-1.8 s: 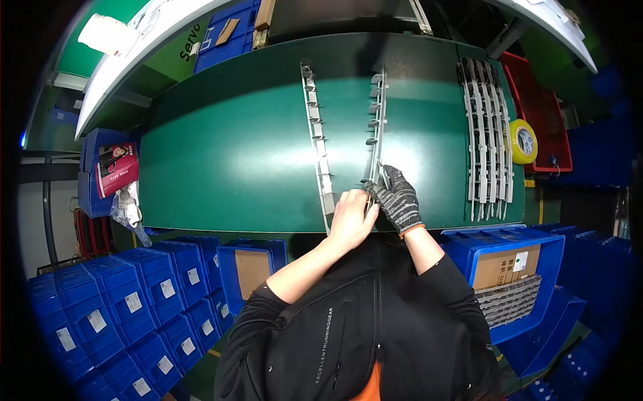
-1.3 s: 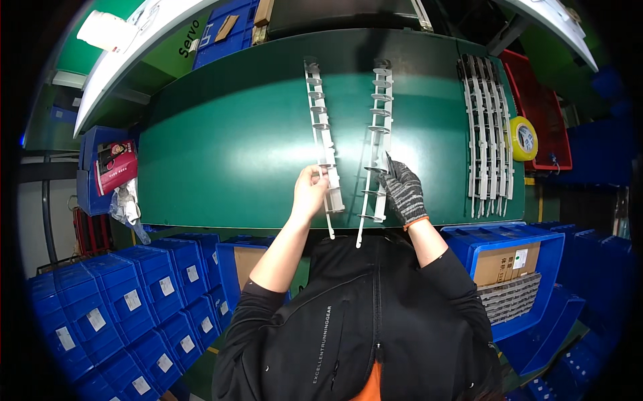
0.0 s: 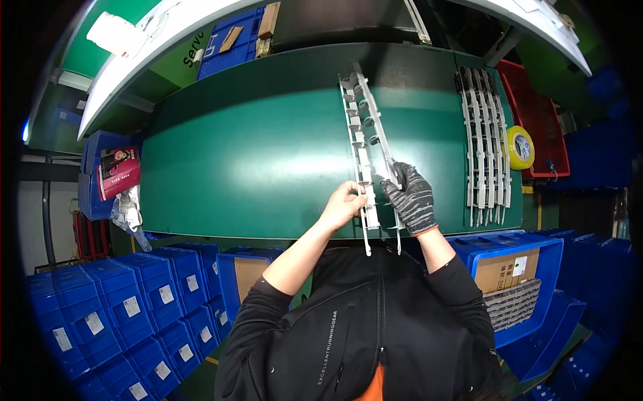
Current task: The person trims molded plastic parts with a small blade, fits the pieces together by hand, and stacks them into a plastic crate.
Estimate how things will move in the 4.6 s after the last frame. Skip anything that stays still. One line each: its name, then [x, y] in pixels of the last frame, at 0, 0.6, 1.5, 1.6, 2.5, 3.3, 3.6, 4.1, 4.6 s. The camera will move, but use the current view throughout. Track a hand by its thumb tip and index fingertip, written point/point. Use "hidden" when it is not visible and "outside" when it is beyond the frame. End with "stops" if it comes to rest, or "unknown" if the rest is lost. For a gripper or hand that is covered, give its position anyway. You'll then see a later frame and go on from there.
gray ribbed plastic strip: [359, 155] [365, 133] [455, 138] [454, 137] [452, 129] hidden hidden hidden hidden
gray ribbed plastic strip: [380, 145] [372, 134] [461, 138] [460, 138] [458, 128] hidden hidden hidden hidden
bundle of gray plastic strips: [485, 145] [485, 145] [485, 145] [485, 145] [477, 143] [425, 126] [454, 132] [526, 277] [514, 274]
left hand: [366, 199]/[364, 194] [377, 154]/[365, 145] [477, 151]/[443, 129] [477, 149]/[442, 128] [476, 147]/[447, 118] [407, 133]/[382, 116] [441, 136]/[416, 111] [513, 280]/[525, 249] [508, 268]/[518, 245]
right hand: [386, 184]/[397, 166] [378, 187]/[387, 168] [384, 204]/[385, 194] [389, 206]/[391, 193] [494, 165]/[503, 168] [429, 139]/[451, 145] [461, 150]/[478, 160] [499, 296]/[505, 310] [497, 278]/[490, 293]

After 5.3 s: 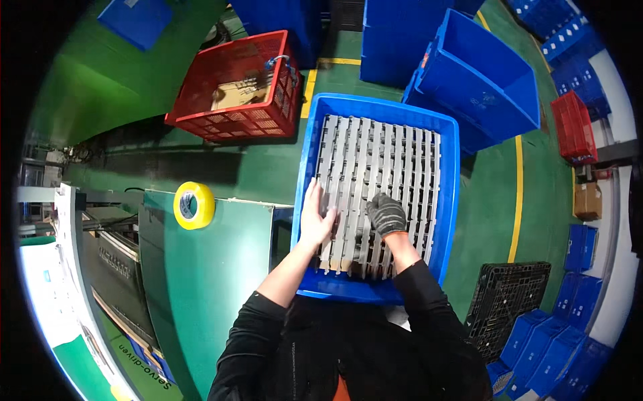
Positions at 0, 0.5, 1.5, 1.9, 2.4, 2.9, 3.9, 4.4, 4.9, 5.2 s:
bundle of gray plastic strips: [351, 192] [333, 195] [310, 241] stops
small trimming blade: [249, 333] [249, 333] [249, 333] [249, 333] [251, 329] [249, 315] [244, 337] [177, 340] [178, 350] [189, 351]
gray ribbed plastic strip: hidden hidden [145, 355] [145, 355] [153, 347] [142, 314] [195, 371] outside outside outside
gray ribbed plastic strip: hidden hidden [126, 325] [126, 325] [126, 325] [137, 310] [195, 361] stops
left hand: [333, 209]/[318, 184] [219, 261]/[200, 255] [259, 279]/[248, 262] [197, 320]/[198, 320] [173, 332]/[164, 331] [169, 286]/[163, 281] [226, 344]/[222, 349] [246, 385]/[239, 382] [232, 396]/[228, 384] [224, 393]/[227, 382]
right hand: [369, 203]/[376, 204] [334, 237]/[333, 234] [303, 315]/[300, 312] [255, 320]/[251, 314] [256, 328]/[253, 323] [255, 321]/[255, 317] [250, 340]/[254, 339] [187, 349]/[191, 349] [188, 358]/[194, 359] [196, 354]/[200, 352]

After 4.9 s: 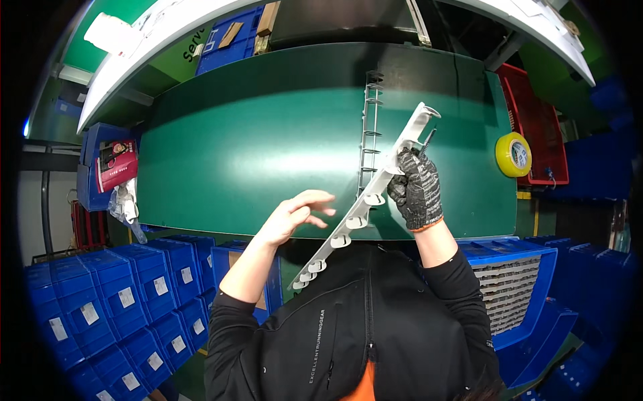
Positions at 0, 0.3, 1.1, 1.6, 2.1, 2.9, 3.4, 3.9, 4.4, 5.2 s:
small trimming blade: [427, 141] [405, 148] [388, 182] [367, 199] [381, 174] [388, 183] [392, 188] [378, 180] [374, 173] [342, 192]
gray ribbed plastic strip: [370, 195] [333, 195] [333, 201] [333, 202] [348, 210] [375, 197] [374, 196] [346, 183] [362, 168] [341, 143]
left hand: [314, 212]/[329, 201] [331, 206]/[339, 201] [332, 216]/[340, 205] [335, 207]/[344, 207] [346, 214]/[363, 219] [326, 222]/[341, 213] [330, 218]/[341, 217] [340, 222]/[336, 219] [349, 216]/[346, 207] [318, 191]/[327, 202]
right hand: [401, 151]/[396, 158] [404, 162]/[396, 162] [393, 194]/[387, 192] [366, 208]/[374, 203] [392, 176]/[372, 174] [409, 178]/[401, 179] [390, 193]/[385, 195] [379, 191]/[376, 189] [367, 188]/[368, 179] [348, 202]/[347, 201]

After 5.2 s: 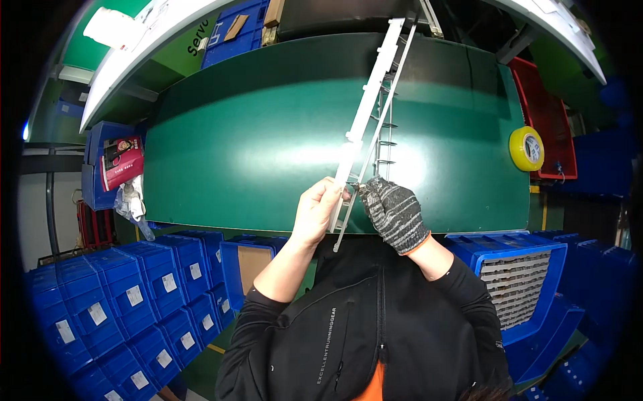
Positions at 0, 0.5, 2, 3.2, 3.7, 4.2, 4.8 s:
small trimming blade: [357, 185] [391, 172] [373, 165] [404, 160] [357, 189] [377, 188] [422, 167]
gray ribbed plastic strip: [364, 135] [366, 142] [327, 137] [339, 139] stops
gray ribbed plastic strip: [385, 135] [385, 135] [385, 134] [236, 170] [326, 215] [327, 225] [267, 194]
left hand: [336, 185]/[345, 196] [342, 190]/[341, 196] [318, 177]/[323, 173] [210, 104]/[217, 89] [349, 166]/[353, 175] [359, 175]/[361, 187] [257, 132]/[268, 146]
right hand: [367, 197]/[366, 195] [395, 175]/[386, 186] [376, 170]/[389, 163] [403, 169]/[390, 174] [364, 202]/[368, 201] [385, 192]/[389, 190] [404, 175]/[391, 186]

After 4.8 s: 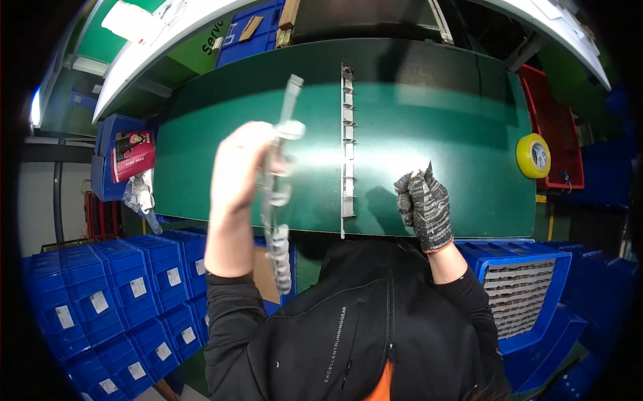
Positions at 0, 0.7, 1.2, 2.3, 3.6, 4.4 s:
small trimming blade: [429, 169] [417, 165] [407, 162] [373, 182] [393, 162] [466, 187]
gray ribbed plastic strip: [276, 190] [365, 184] [354, 192] [350, 189] [365, 178] [417, 167]
left hand: [268, 130]/[278, 144] [230, 188]/[247, 196] [359, 160]/[374, 185] [353, 158]/[368, 170] [367, 169]/[357, 185] [344, 201]/[350, 199]
right hand: [411, 176]/[398, 188] [456, 140]/[453, 145] [404, 170]/[405, 158] [380, 191]/[386, 188] [398, 171]/[401, 172] [492, 137]/[488, 130]

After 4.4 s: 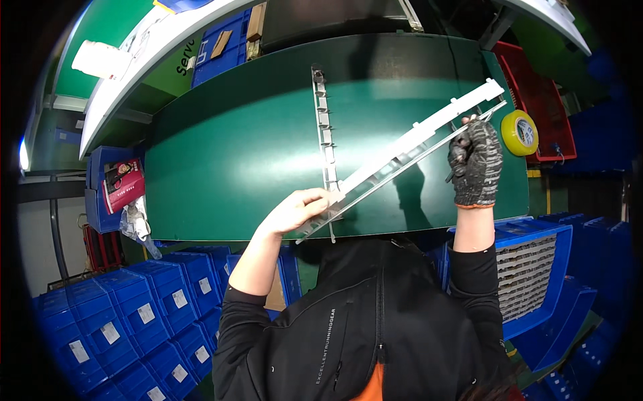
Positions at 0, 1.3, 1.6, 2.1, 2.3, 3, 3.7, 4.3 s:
small trimming blade: [450, 177] [366, 183] [379, 180] [392, 178] [428, 169] [417, 165] [406, 161] [409, 179]
gray ribbed plastic strip: [328, 148] [328, 148] [328, 148] [328, 148] [334, 143] [217, 182] [321, 148] [362, 160]
gray ribbed plastic strip: [397, 163] [382, 137] [393, 124] [388, 145] [424, 149] [286, 178] [396, 136] [387, 162]
left hand: [329, 205]/[336, 202] [349, 188]/[355, 197] [357, 190]/[351, 192] [385, 223]/[382, 200] [345, 187]/[330, 165] [246, 220]/[241, 214] [313, 187]/[311, 173] [357, 188]/[365, 179]
right hand: [471, 122]/[466, 116] [380, 193]/[379, 193] [388, 208]/[381, 224] [389, 192]/[394, 180] [421, 182]/[424, 173] [312, 200]/[318, 200] [407, 173]/[414, 165] [395, 194]/[393, 187]

